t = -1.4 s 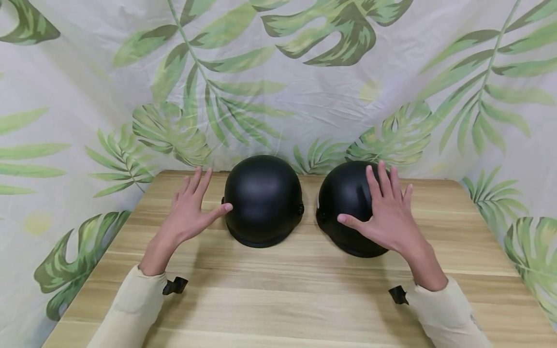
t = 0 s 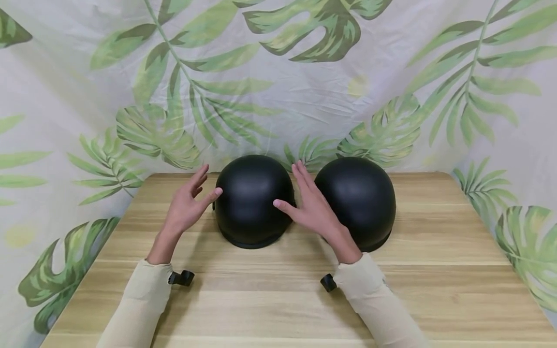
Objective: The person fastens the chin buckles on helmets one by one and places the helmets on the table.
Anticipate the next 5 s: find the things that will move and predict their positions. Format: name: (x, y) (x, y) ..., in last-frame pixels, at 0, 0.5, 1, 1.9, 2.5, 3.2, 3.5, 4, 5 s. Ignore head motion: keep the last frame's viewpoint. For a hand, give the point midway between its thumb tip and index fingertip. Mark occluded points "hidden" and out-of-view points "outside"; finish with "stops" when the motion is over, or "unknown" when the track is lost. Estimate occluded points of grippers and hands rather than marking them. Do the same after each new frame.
black helmet with chin strap: (254, 201) (254, 201) (254, 201) (254, 201) (249, 199) (247, 199) (243, 198) (239, 198) (237, 196)

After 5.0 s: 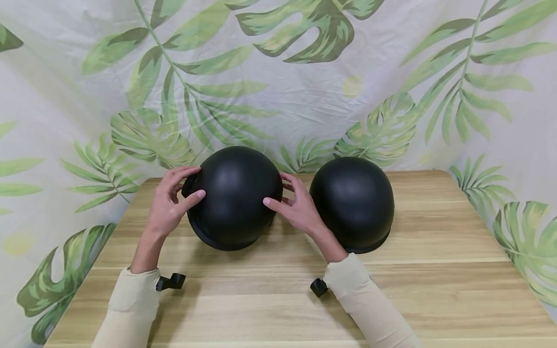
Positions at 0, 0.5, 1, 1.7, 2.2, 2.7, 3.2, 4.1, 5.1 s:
black helmet with chin strap: (233, 198) (234, 197) (234, 194) (238, 193) (240, 194) (239, 196) (239, 198) (247, 198) (244, 194)
left hand: (193, 181) (194, 179) (188, 174) (190, 174) (194, 174) (212, 181) (215, 182) (198, 181) (196, 190)
right hand: (263, 187) (264, 187) (262, 189) (266, 186) (266, 184) (260, 188) (256, 188) (265, 181) (274, 182)

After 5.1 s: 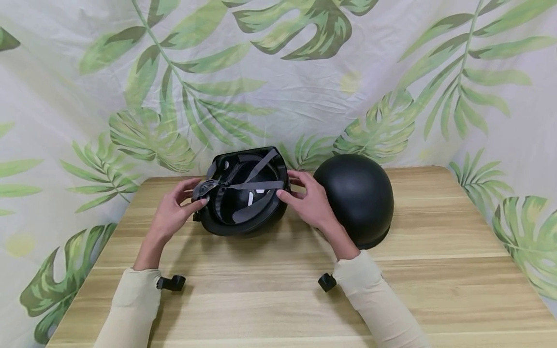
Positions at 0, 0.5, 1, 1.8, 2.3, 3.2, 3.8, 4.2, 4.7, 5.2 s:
left hand: (196, 189) (192, 190) (191, 190) (195, 192) (196, 193) (183, 190) (176, 188) stops
right hand: (273, 180) (273, 188) (276, 190) (279, 190) (280, 190) (266, 184) (215, 190) (195, 193) (191, 195) (191, 200)

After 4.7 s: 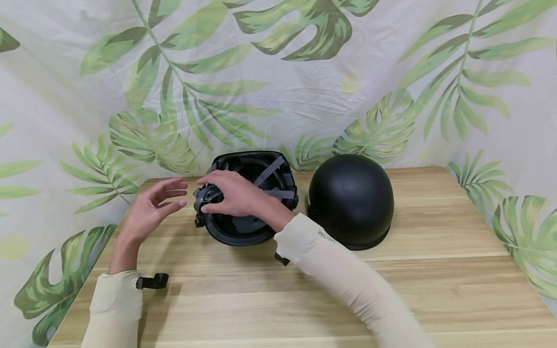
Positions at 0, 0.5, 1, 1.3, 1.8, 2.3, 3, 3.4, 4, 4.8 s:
left hand: (177, 191) (179, 191) (184, 193) (189, 194) (192, 193) (194, 193) (192, 192) (190, 192) (180, 186) (173, 172)
right hand: (191, 195) (192, 201) (198, 195) (207, 193) (220, 201) (207, 218) (199, 216) (199, 217) (222, 192) (246, 183)

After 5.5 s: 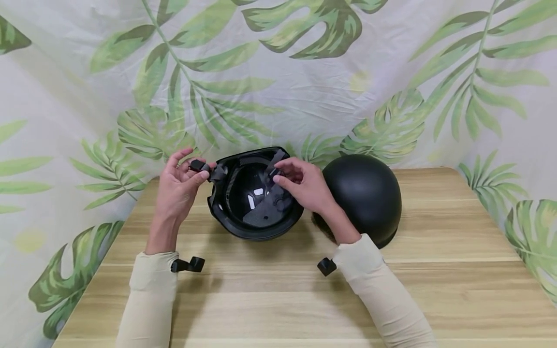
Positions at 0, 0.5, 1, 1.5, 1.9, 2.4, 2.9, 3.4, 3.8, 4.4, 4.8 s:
left hand: (193, 162) (199, 165) (212, 167) (228, 179) (232, 184) (234, 184) (239, 187) (243, 188) (243, 191) stops
right hand: (265, 173) (272, 165) (272, 173) (263, 178) (261, 181) (260, 188) (262, 187) (262, 187) (259, 189) stops

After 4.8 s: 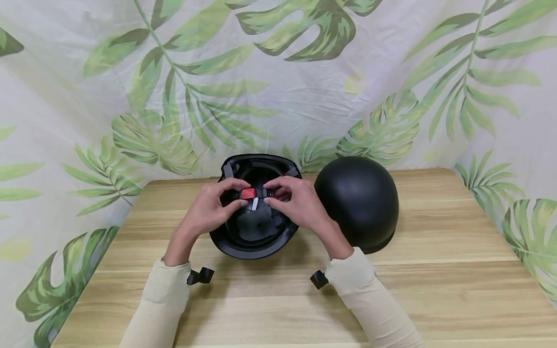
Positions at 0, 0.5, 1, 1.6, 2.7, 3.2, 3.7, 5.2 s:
black helmet with chin strap: (256, 206) (257, 204) (257, 204) (259, 205) (263, 203) (264, 204) (265, 200) (244, 197)
left hand: (239, 196) (238, 193) (240, 195) (242, 197) (242, 202) (242, 200) (229, 185) (200, 178)
right hand: (255, 194) (254, 193) (254, 195) (252, 196) (255, 202) (256, 203) (267, 186) (269, 183)

